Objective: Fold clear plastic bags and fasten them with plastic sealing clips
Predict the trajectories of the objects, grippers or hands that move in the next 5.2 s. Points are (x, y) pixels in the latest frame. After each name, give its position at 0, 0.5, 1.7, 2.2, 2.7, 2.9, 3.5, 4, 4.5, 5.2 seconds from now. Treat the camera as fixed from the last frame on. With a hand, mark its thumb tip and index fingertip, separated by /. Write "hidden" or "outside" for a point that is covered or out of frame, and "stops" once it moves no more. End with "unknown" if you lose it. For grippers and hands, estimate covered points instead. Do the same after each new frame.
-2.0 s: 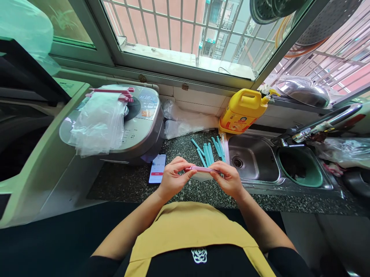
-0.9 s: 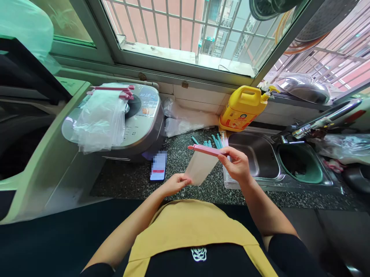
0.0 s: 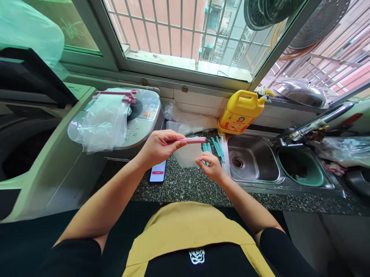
small folded clear plastic bag: (188, 155) (182, 157) (108, 121) (106, 124) (103, 123) stops
pink sealing clip: (193, 140) (186, 141) (103, 86) (108, 94) stops
large clear plastic bag: (184, 127) (184, 127) (184, 127) (184, 127) (184, 127) (184, 127) (184, 127) (184, 127) (188, 130) (216, 133)
left hand: (188, 142)/(188, 141) (182, 142)/(183, 142) (90, 122)/(89, 123) unknown
right hand: (196, 161)/(195, 164) (198, 164)/(198, 158) (113, 88)/(114, 89) (118, 94)/(119, 91) (199, 123)/(199, 121) (206, 132)/(205, 131) (208, 128)/(207, 126) (209, 127)/(206, 128) (209, 127)/(208, 129) (248, 127)/(247, 128)

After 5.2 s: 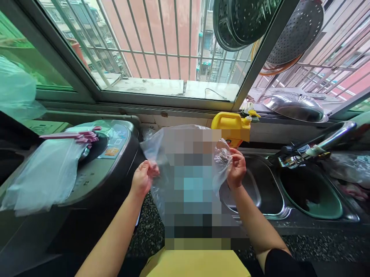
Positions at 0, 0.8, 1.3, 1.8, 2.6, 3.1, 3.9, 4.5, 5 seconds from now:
large clear plastic bag: (186, 173) (212, 223) outside (196, 227) (188, 207) (173, 209) (193, 206) (194, 207) (192, 226)
left hand: (151, 158)/(150, 168) (175, 210)/(176, 200) (179, 235)/(180, 224) (170, 212)/(167, 210) (152, 197)/(152, 194) (151, 191)/(156, 181) (159, 208)/(157, 202) (173, 239)/(165, 240) (171, 211)/(164, 217)
right hand: (229, 157)/(229, 158) (261, 196)/(262, 188) (224, 257)/(233, 241) (210, 182)/(214, 181) (223, 204)/(216, 204) (185, 230)/(182, 223) (225, 176)/(221, 169) (219, 194)/(214, 188) (216, 240)/(198, 220)

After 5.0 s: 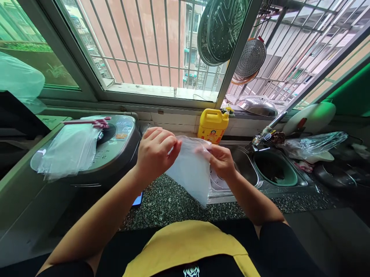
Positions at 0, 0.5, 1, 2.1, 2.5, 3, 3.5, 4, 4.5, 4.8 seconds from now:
large clear plastic bag: (191, 165) (185, 163) (187, 149) (187, 155) (188, 166) (184, 163) (184, 171) (177, 177) (169, 163) (170, 161)
left hand: (180, 142)/(176, 148) (168, 149)/(157, 128) (168, 156)/(171, 151) (160, 154)/(154, 128) (171, 149)/(170, 154) (166, 149)/(167, 152) (155, 149)/(155, 151) (163, 144)/(160, 149) (175, 130)/(172, 134) (170, 119)/(166, 122)
right hand: (204, 152)/(195, 152) (213, 136)/(212, 140) (223, 119)/(221, 123) (207, 126)/(207, 129) (198, 147)/(194, 137) (199, 169)/(196, 165) (211, 177)/(214, 179) (204, 161)/(201, 157) (177, 163)/(177, 157) (183, 177)/(186, 180)

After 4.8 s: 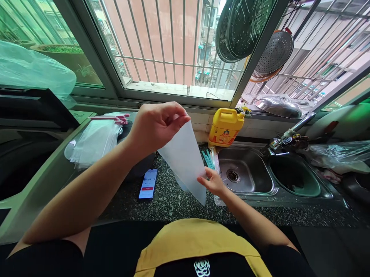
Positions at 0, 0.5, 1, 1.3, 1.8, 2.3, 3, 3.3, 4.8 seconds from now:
large clear plastic bag: (185, 160) (186, 172) (186, 153) (191, 150) (193, 162) (189, 163) (195, 168) (186, 184) (182, 192)
left hand: (189, 118)/(185, 122) (200, 134)/(197, 137) (190, 149)/(188, 124) (185, 167)/(183, 167) (181, 196)/(182, 188) (169, 184)/(186, 175) (186, 212)/(190, 214) (175, 229)/(180, 223) unknown
right hand: (196, 177)/(197, 179) (204, 176)/(201, 167) (198, 137)/(199, 141) (203, 136)/(204, 140) (206, 140)/(208, 145) (202, 140)/(204, 146) (203, 140)/(204, 145) (194, 158)/(197, 162) (190, 174)/(193, 178)

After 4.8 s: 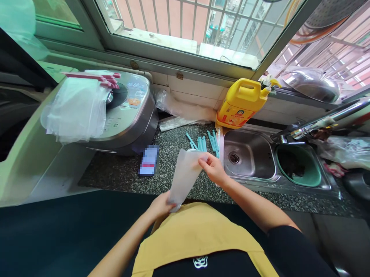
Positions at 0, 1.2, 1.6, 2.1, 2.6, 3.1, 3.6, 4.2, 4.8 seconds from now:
large clear plastic bag: (185, 177) (183, 181) (180, 171) (175, 170) (166, 164) (165, 166) (170, 170) (169, 176) (181, 187)
teal sealing clip: hidden hidden hidden hidden hidden (209, 133) (187, 137) (191, 160) hidden
right hand: (196, 160)/(198, 163) (194, 175)/(187, 169) (192, 180)/(189, 158) (209, 145)/(208, 148) (200, 145)/(199, 147) (208, 142)/(208, 142) (203, 142)/(202, 139) (191, 157)/(192, 152) (228, 162)/(212, 165)

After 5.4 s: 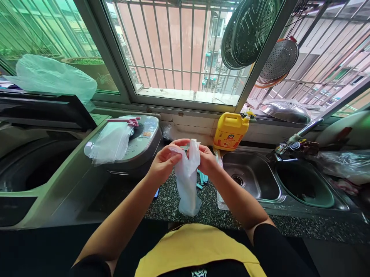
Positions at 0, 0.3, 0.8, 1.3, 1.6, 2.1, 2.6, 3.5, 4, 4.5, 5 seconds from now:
large clear plastic bag: (187, 177) (189, 174) (187, 167) (192, 167) (194, 167) (194, 166) (192, 169) (186, 165) (177, 181) (183, 190) (177, 195)
left hand: (183, 155)/(183, 155) (187, 155)/(189, 152) (187, 149)/(183, 139) (194, 148)/(193, 149) (198, 149)/(195, 153) (189, 142)/(186, 144) (191, 138)/(186, 135) (174, 139)/(177, 137) (176, 155)/(174, 158) (184, 179)/(186, 185) (171, 181)/(173, 181)
right hand: (192, 148)/(190, 156) (184, 155)/(183, 156) (196, 151)/(200, 157) (203, 153)/(207, 143) (209, 158)/(214, 159) (202, 158)/(200, 158) (199, 172)/(200, 180) (195, 181)/(194, 189) (182, 226)/(179, 227) (198, 216)/(194, 217) (197, 184)/(196, 185)

